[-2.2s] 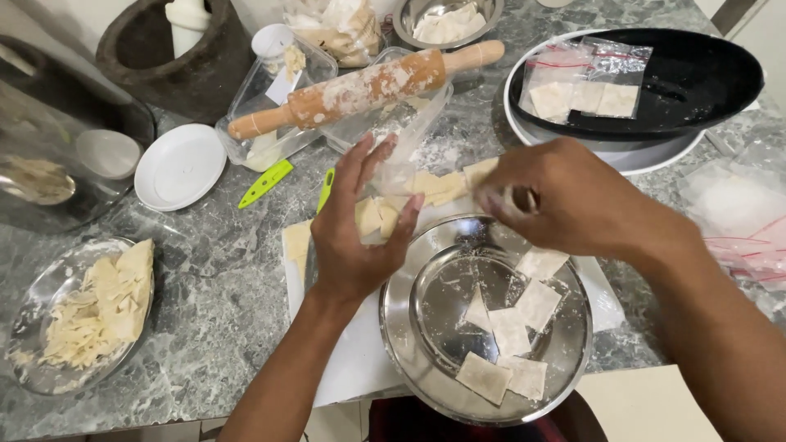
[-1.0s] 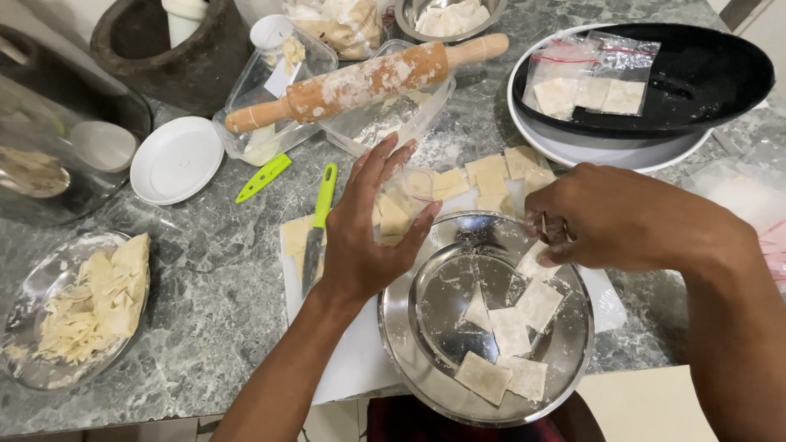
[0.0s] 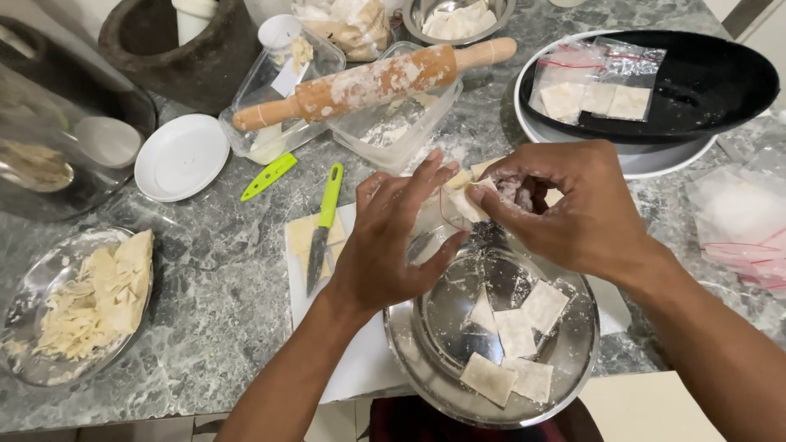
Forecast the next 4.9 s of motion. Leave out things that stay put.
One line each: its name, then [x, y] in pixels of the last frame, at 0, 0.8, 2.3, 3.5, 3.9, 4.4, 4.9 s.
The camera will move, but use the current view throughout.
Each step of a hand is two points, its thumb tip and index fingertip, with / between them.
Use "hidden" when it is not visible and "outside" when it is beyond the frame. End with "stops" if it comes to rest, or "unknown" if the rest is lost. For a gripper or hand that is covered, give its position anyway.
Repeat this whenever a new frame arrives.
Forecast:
floured dough square: [468, 201] [431, 215] [568, 90] [551, 101] stops
small clear zip bag with red seal: [440, 205] [433, 209] [569, 76] [555, 88] stops
small clear zip bag with red seal: hidden hidden hidden hidden [712, 212] [665, 202] [447, 202]
left hand: [467, 239]/[439, 160] [468, 242]/[427, 156] [403, 182]/[396, 151] [407, 183]/[399, 156] [407, 184]/[400, 156] [446, 221]/[425, 174] [468, 239]/[438, 178]
right hand: [472, 197]/[485, 200] [452, 211]/[462, 198] [597, 52]/[600, 59] [665, 232]/[715, 213] [697, 228]/[706, 216] [684, 177]/[694, 159] [448, 199]/[450, 162]

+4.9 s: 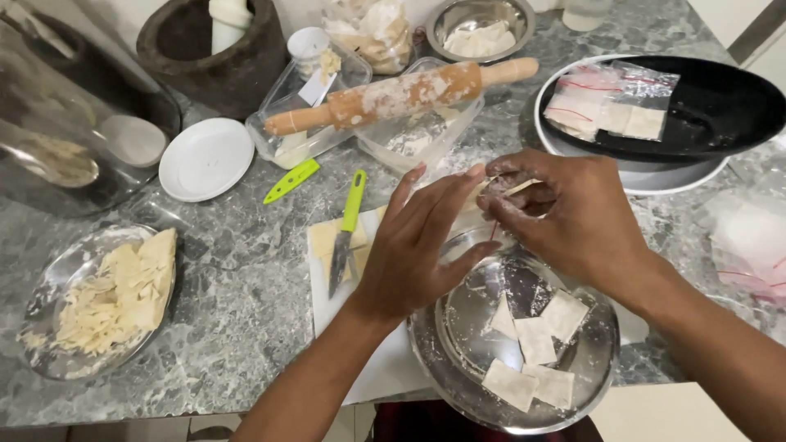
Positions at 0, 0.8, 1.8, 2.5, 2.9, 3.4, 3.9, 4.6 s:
floured dough square: [536, 340] [536, 340] [536, 340] [537, 314] [528, 202] [495, 196] [477, 202] [485, 190]
small clear zip bag with red seal: [481, 209] [497, 206] [482, 196] [487, 198] [483, 205] [491, 202] [485, 203] [496, 192]
left hand: [500, 246]/[478, 184] [493, 237]/[477, 183] [473, 215]/[459, 177] [480, 218]/[466, 181] [489, 235]/[472, 187] [494, 232]/[471, 183] [482, 224]/[462, 180] [482, 217]/[466, 178]
right hand: [483, 206]/[484, 171] [479, 222]/[491, 170] [523, 261]/[510, 253] [534, 305]/[536, 309] [548, 198]/[543, 192] [511, 198]/[516, 191] [478, 220]/[484, 207] [494, 206]/[496, 188]

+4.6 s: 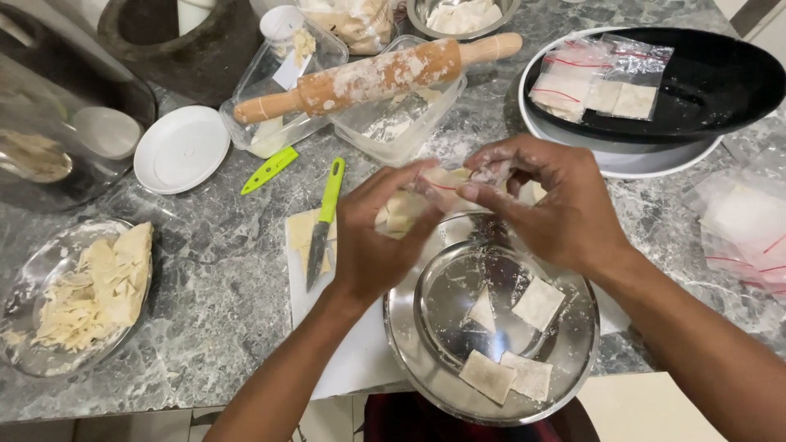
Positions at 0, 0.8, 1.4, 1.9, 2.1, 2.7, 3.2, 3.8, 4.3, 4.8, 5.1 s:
floured dough square: [445, 179] [499, 167] [573, 93] [580, 105] stops
small clear zip bag with red seal: [445, 183] [497, 145] [571, 74] [585, 84] stops
small clear zip bag with red seal: hidden hidden hidden hidden hidden [732, 207] [769, 171] [411, 204] [434, 194] [453, 193] [451, 197]
left hand: [449, 206]/[436, 165] [383, 162]/[393, 154] [400, 170]/[406, 159] [404, 173]/[409, 164] [404, 174]/[409, 165] [405, 172]/[408, 163] [415, 180]/[420, 170] [422, 189]/[444, 172] [448, 222]/[442, 169] [452, 206]/[447, 183] [443, 196]/[445, 188]
right hand: [467, 193]/[470, 174] [531, 141]/[516, 140] [588, 65]/[603, 71] [708, 59]/[730, 56] [746, 176]/[764, 161] [725, 204]/[732, 208] [778, 156]/[775, 159] [437, 251]/[432, 213] [472, 199]/[466, 181] [475, 195]/[467, 186] [470, 197]/[465, 189]

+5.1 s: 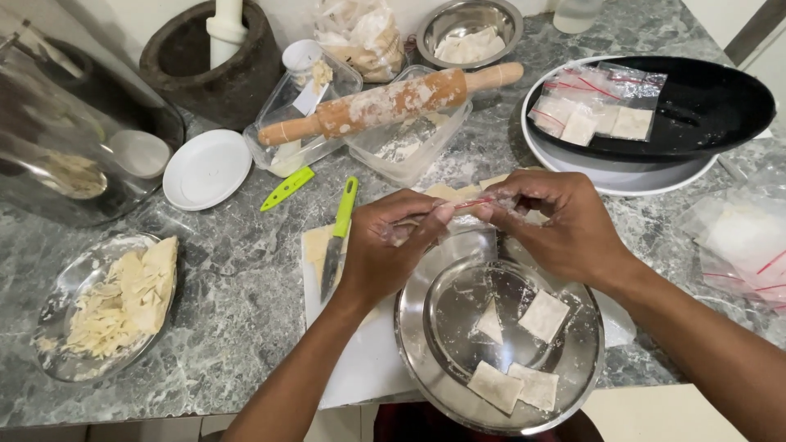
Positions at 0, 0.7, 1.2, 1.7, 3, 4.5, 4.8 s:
floured dough square: [543, 316] [543, 316] [543, 316] [543, 316] [543, 316] [490, 213] [486, 223]
small clear zip bag with red seal: [457, 212] [452, 202] [450, 206] [442, 201] [423, 206] [448, 214] [451, 218]
left hand: [449, 211]/[451, 204] [452, 217]/[412, 163] [467, 234]/[415, 156] [461, 227]/[428, 168] [452, 220]/[418, 177] [472, 247]/[424, 176] [476, 253]/[434, 179]
right hand: [474, 212]/[469, 204] [482, 222]/[482, 214] [467, 238]/[471, 225] [464, 240]/[469, 213] [579, 257]/[581, 287] [490, 207]/[496, 218] [488, 219]/[488, 223]

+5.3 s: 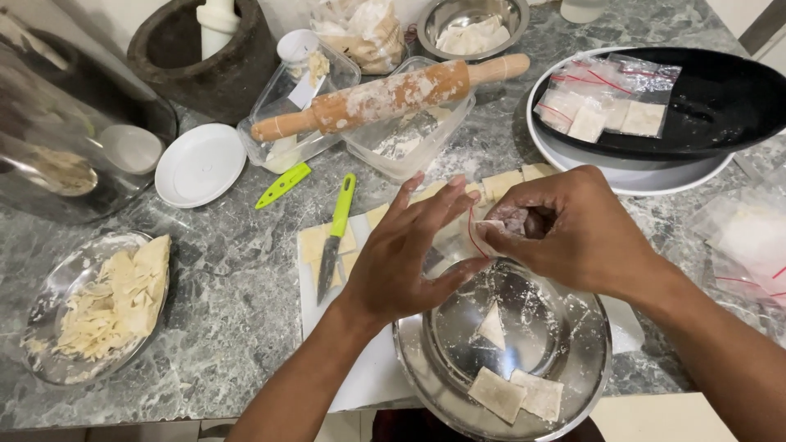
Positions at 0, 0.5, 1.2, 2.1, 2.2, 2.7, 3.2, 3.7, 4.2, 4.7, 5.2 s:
floured dough square: [483, 231] [461, 224] [449, 228] [448, 226] [448, 226] [438, 226] [463, 214] [468, 228] [625, 106] [625, 130] [625, 130]
small clear zip bag with red seal: [459, 233] [447, 225] [442, 228] [445, 226] [446, 226] [439, 224] [466, 201] [464, 212] [634, 90] [631, 111] [631, 111]
left hand: [487, 264]/[459, 192] [481, 256]/[449, 181] [466, 244]/[440, 178] [476, 246]/[439, 179] [477, 245]/[440, 181] [470, 238]/[430, 171] [451, 217]/[442, 182] [432, 197]/[432, 192] [428, 197]/[437, 200] [433, 197]/[439, 198] [435, 200]/[440, 204]
right hand: [480, 236]/[487, 245] [470, 224]/[468, 232] [459, 231]/[456, 227] [470, 223]/[469, 223] [472, 221]/[474, 227] [467, 216]/[455, 224] [478, 202]/[478, 164] [482, 211]/[474, 196] [656, 78]/[663, 77] outside [784, 196]/outside

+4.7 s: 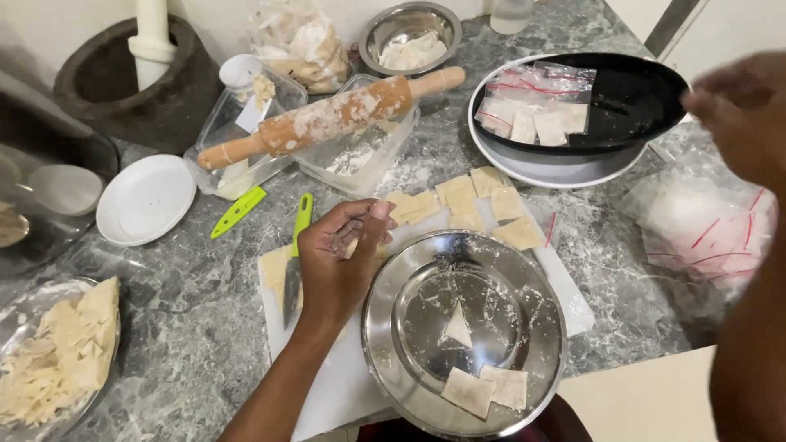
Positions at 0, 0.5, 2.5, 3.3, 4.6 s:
small clear zip bag with red seal: hidden hidden [663, 131] [440, 209] [412, 223]
left hand: [384, 209]/[392, 209] [387, 211]/[394, 215] [407, 216]/[410, 217] [405, 217]/[408, 211] [438, 244]/[399, 188]
right hand: [681, 92]/[695, 88] [697, 177]/[710, 161] [694, 117]/[683, 105] [453, 224]/[441, 194] [447, 220]/[452, 225]

